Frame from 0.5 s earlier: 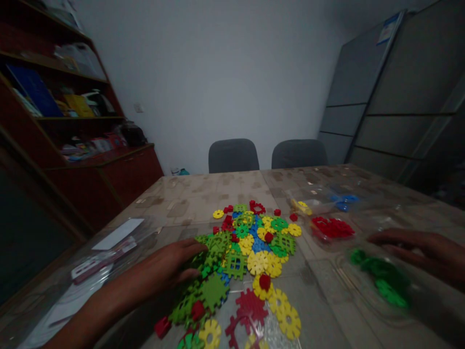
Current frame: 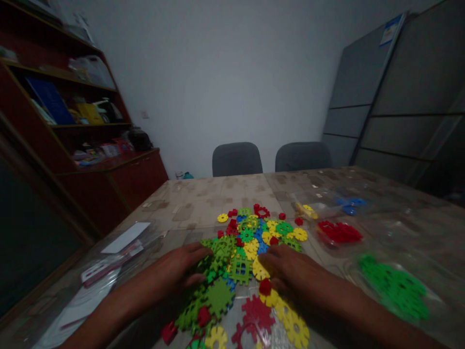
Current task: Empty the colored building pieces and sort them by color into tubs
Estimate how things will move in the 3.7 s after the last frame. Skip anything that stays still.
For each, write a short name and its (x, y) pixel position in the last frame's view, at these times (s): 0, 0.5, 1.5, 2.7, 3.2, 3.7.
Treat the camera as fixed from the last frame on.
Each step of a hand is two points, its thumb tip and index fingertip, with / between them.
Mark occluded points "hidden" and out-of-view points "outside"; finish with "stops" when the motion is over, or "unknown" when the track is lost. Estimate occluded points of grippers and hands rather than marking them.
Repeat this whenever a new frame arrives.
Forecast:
yellow snowflake pieces: (260, 269) (259, 262) (273, 274) (310, 200) (315, 208) (315, 208)
right hand: (275, 283)/(264, 273) (262, 260)/(267, 274) (288, 290)/(274, 267) (312, 202)/(317, 208) (311, 202)/(305, 203) (265, 289)/(257, 277)

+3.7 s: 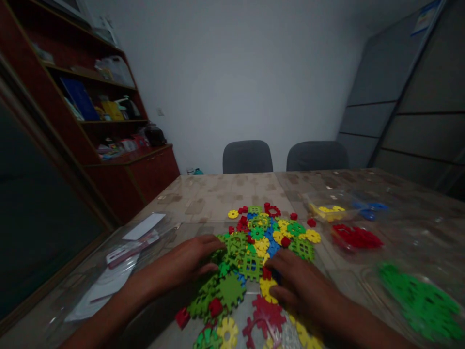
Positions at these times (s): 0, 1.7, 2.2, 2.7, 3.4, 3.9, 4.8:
red gear ring piece: (258, 331) (287, 242) hidden hidden hidden hidden hidden
olive green square window piece: (251, 267) (251, 267) (251, 267) (251, 267) (251, 267) (251, 270) (256, 277)
right hand: (276, 287)/(267, 275) (297, 246)/(294, 251) (358, 218)/(343, 214) (307, 257)/(293, 249) (278, 268)/(275, 277) (263, 278)/(258, 265) (263, 257)/(258, 270)

